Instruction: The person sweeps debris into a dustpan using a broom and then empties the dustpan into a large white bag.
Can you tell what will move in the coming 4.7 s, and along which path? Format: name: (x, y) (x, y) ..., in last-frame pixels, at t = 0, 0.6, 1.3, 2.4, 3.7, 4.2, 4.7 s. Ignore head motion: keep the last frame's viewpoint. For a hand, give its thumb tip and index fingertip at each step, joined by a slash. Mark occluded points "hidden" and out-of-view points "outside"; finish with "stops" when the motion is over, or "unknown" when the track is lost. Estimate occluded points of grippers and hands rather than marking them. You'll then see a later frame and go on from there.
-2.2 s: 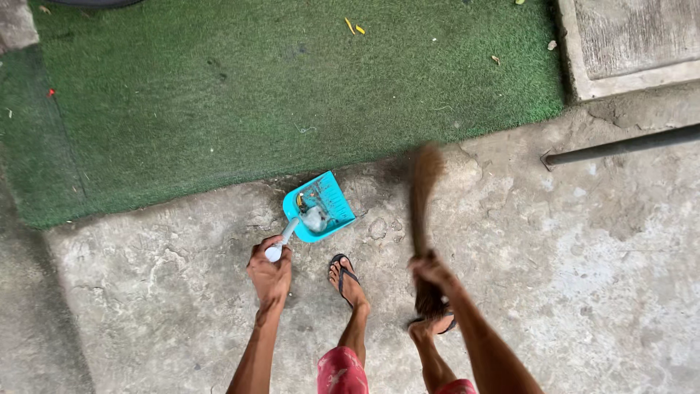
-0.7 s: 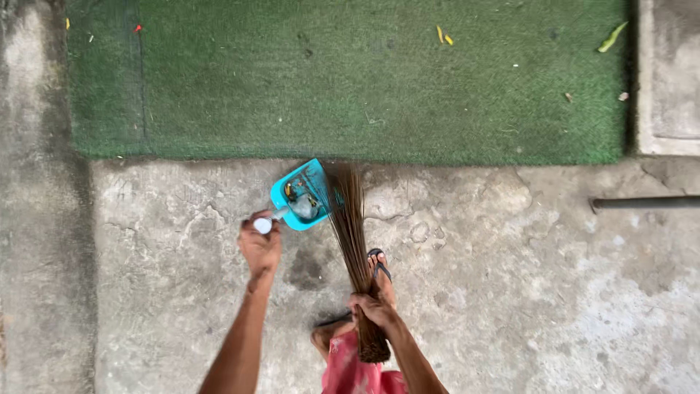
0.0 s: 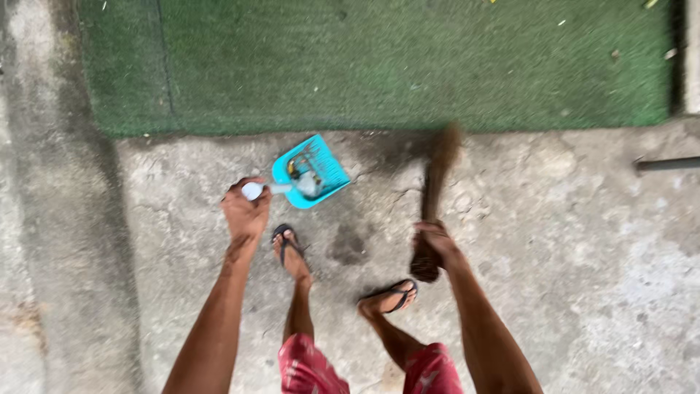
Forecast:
turquoise dustpan with long grey handle: (304, 176) (229, 150) (188, 155) (332, 183) (271, 239) (234, 173) (232, 152)
brown stick broom: (433, 204) (395, 199) (339, 190) (414, 287) (310, 313) (409, 286) (297, 245)
left hand: (268, 182)/(263, 177) (190, 189)/(184, 181) (147, 192)/(139, 184) (278, 210)/(278, 197) (238, 271)/(236, 255) (174, 199)/(171, 187) (172, 172)/(169, 163)
right hand: (426, 219)/(411, 222) (369, 233)/(374, 235) (318, 219)/(314, 223) (396, 353)/(409, 333) (299, 344)/(297, 344) (380, 302)/(377, 304) (304, 298)/(306, 284)

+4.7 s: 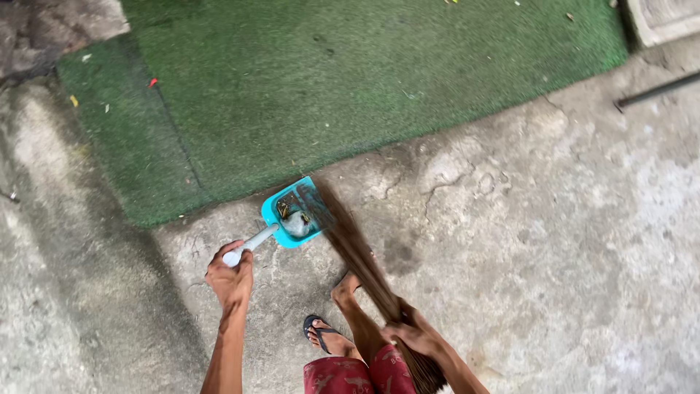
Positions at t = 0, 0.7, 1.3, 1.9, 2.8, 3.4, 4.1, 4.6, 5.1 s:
turquoise dustpan with long grey handle: (289, 217) (232, 234) (154, 274) (118, 292) (66, 241) (3, 147) outside outside (5, 155)
brown stick broom: (369, 279) (356, 247) (324, 233) (288, 246) (239, 213) (190, 58) (68, 57) outside outside
left hand: (244, 253)/(239, 245) (197, 297)/(188, 292) (137, 335)/(133, 334) (119, 347)/(113, 347) (60, 311)/(63, 308) (9, 194)/(9, 197) outside/(1, 192) (33, 191)/(38, 200) (37, 185)/(44, 193)
right hand: (398, 324)/(388, 311) (381, 295)/(387, 255) (332, 273)/(339, 246) (303, 298)/(315, 276) (290, 276)/(297, 245) (204, 96)/(219, 90) (95, 62)/(98, 51) outside outside

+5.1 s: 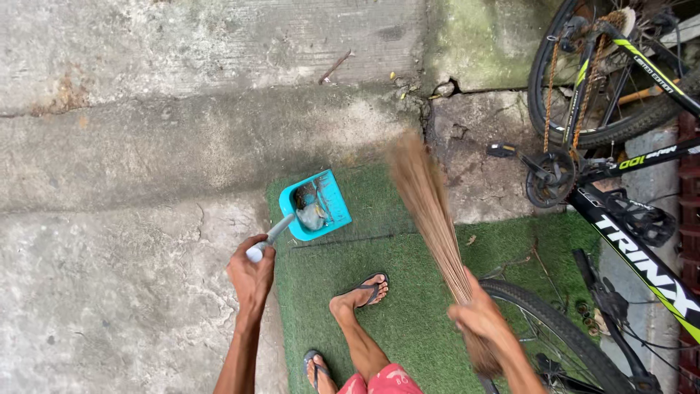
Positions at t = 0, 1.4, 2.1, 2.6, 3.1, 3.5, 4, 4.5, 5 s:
turquoise dustpan with long grey handle: (310, 209) (395, 240) (349, 217) (347, 203) (270, 241) (196, 303) (129, 321) (139, 290) (150, 276)
brown stick broom: (446, 254) (461, 326) (457, 250) (434, 200) (425, 248) (330, 365) (338, 301) (323, 253) (317, 308)
left hand: (269, 248)/(266, 238) (362, 248)/(358, 237) (306, 242)/(302, 230) (286, 238)/(283, 229) (195, 310)/(194, 299) outside outside outside outside
right hand: (448, 312)/(460, 264) (439, 357)/(448, 352) (448, 262)/(447, 267) (421, 220)/(421, 230) (419, 275)/(423, 265) outside/(356, 357) (351, 352)/(360, 307) (327, 304)/(343, 263) (334, 323)/(338, 292)

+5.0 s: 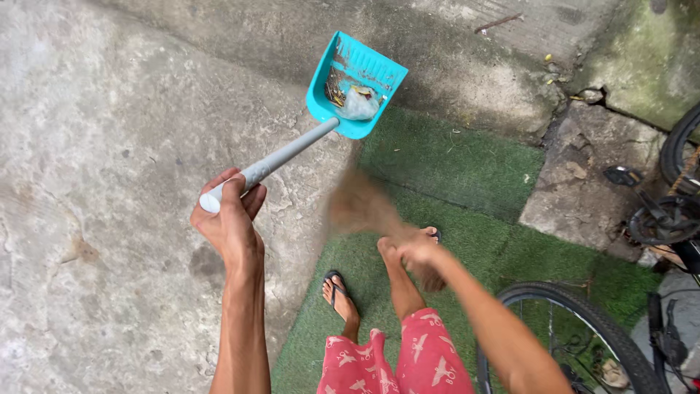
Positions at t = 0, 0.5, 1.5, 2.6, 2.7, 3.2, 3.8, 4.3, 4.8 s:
turquoise dustpan with long grey handle: (346, 101) (398, 63) outside outside outside outside outside outside outside
brown stick broom: (385, 228) (444, 202) (600, 79) (564, 107) (543, 127) (580, 40) (633, 55) (607, 92) outside
left hand: (234, 177)/(235, 169) (286, 136)/(283, 132) outside outside outside outside outside outside outside
right hand: (399, 246)/(406, 225) (463, 230)/(471, 208) (577, 113)/(607, 102) (541, 95)/(537, 107) (521, 107)/(525, 129) (561, 16)/(553, 51) (626, 47)/(617, 83) (594, 92)/(588, 112) outside/(559, 8)

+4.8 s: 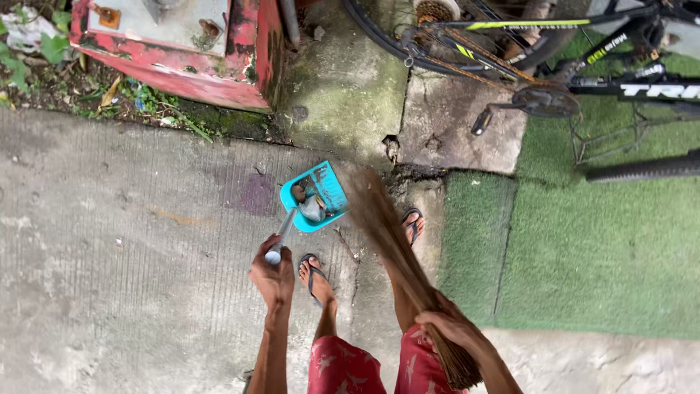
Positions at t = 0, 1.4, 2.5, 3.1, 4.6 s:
turquoise dustpan with long grey handle: (310, 200) (322, 201) (162, 212) (169, 213) (235, 237)
brown stick broom: (407, 271) (470, 227) (294, 238) (281, 272) (275, 355)
left hand: (283, 247)/(278, 237) (295, 232)/(289, 222) (132, 251)/(130, 245) (126, 255)/(125, 246) (178, 235)/(181, 224)
right hand: (420, 313)/(422, 292) (474, 256)/(476, 246) (308, 275)/(314, 240) (283, 317)/(288, 316) outside/(274, 374)

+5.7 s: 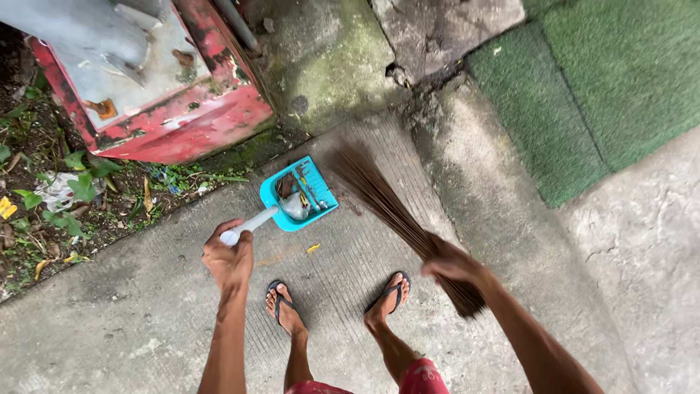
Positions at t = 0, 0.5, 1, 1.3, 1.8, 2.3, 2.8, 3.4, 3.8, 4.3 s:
turquoise dustpan with long grey handle: (293, 198) (258, 209) (246, 230) (260, 250) (333, 289) (341, 296) (268, 278) (177, 293) (122, 287) (61, 296)
brown stick broom: (407, 230) (347, 268) (326, 293) (342, 341) (460, 371) (380, 354) (337, 334) (286, 332) (298, 289) (222, 310)
small brown twig: (349, 202) (328, 218) (303, 236) (287, 249) (405, 287) (405, 287) (405, 287) (405, 287) (405, 287) hidden
left hand: (243, 230)/(238, 221) (228, 246)/(223, 234) (208, 268)/(205, 252) (210, 283)/(209, 268) (268, 306)/(270, 293) (290, 307)/(288, 295) (227, 299)/(223, 288) (134, 327)/(130, 316) (67, 329)/(63, 319) (11, 347)/(5, 341)
right hand: (422, 272)/(419, 236) (356, 315)/(362, 281) (322, 339)/(337, 312) outside/(355, 357) (427, 393)/(445, 388) outside/(391, 379) (345, 393)/(355, 345) (281, 379)/(289, 360) (281, 345)/(306, 309) (234, 366)/(243, 310)

